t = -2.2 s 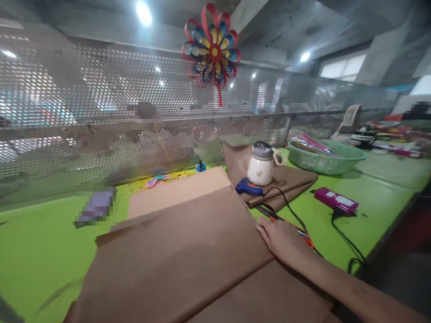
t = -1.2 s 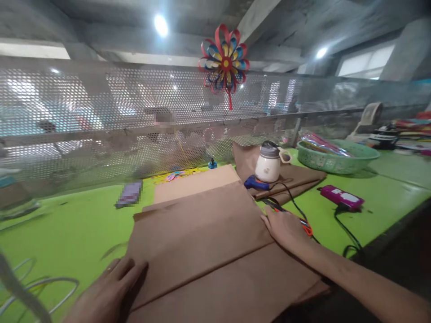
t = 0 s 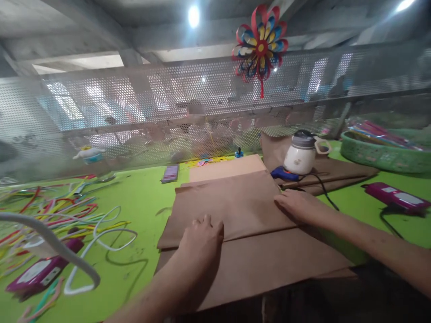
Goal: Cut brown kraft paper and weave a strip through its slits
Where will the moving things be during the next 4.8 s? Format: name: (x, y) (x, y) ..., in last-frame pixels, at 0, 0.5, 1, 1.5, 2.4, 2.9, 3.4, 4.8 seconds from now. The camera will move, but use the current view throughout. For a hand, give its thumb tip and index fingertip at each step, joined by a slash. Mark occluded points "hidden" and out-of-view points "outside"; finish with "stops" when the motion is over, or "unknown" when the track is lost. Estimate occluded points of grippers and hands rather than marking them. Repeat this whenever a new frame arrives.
brown kraft paper sheet: (236, 230) (234, 220) (230, 218) (235, 227) (242, 234) (234, 234) (229, 232) (253, 225)
left hand: (216, 239)/(221, 232) (226, 243)/(233, 240) (228, 249)/(232, 244) (232, 259)/(233, 243) (189, 280)/(200, 239) (156, 288)/(170, 250) (184, 257)/(180, 266) (252, 229)/(245, 227)
right hand: (283, 203)/(281, 206) (235, 250)/(232, 233) (240, 258)/(236, 240) (289, 238)/(287, 226) (315, 243)/(302, 228) (315, 243)/(304, 229) (284, 237)/(282, 237) (313, 228)/(306, 227)

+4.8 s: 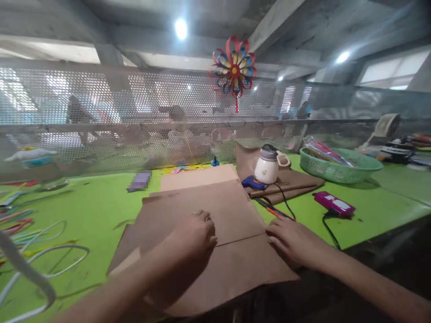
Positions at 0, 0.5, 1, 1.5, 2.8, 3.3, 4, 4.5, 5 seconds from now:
brown kraft paper sheet: (219, 238) (220, 240) (217, 243) (217, 245) (225, 245) (221, 247) (220, 248) stops
orange and black utility knife: (275, 212) (280, 212) (286, 203) (283, 217) (290, 221) (288, 222) stops
left hand: (217, 242)/(211, 240) (210, 235)/(212, 232) (220, 236)/(216, 212) (220, 232)/(221, 221) (227, 235)/(235, 225) (227, 236)/(235, 227) unknown
right hand: (271, 237)/(266, 237) (287, 217)/(280, 212) (295, 212)/(280, 201) (288, 221)/(277, 216) (291, 228)/(278, 222) (290, 228)/(276, 222) (291, 227)/(278, 221) (292, 228)/(280, 223) (293, 229)/(281, 223)

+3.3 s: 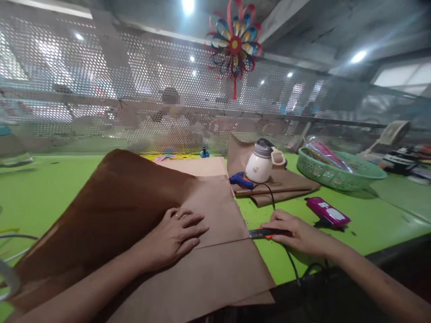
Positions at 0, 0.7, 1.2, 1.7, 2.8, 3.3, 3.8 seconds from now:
brown kraft paper sheet: (189, 256) (187, 256) (186, 256) (185, 259) (178, 245) (161, 253) (164, 254)
orange and black utility knife: (271, 233) (272, 234) (273, 234) (273, 235) (267, 211) (246, 221) (246, 221)
right hand: (273, 239)/(259, 229) (274, 238)/(261, 228) (276, 238)/(263, 230) (277, 239)/(264, 231) (269, 217)/(268, 212) (221, 272)/(206, 243) outside/(193, 294)

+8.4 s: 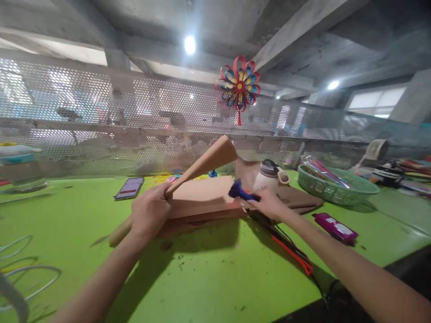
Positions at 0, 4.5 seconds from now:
blue hot glue gun: (241, 192) (204, 248)
right hand: (248, 199)/(246, 200) (220, 262)/(215, 254)

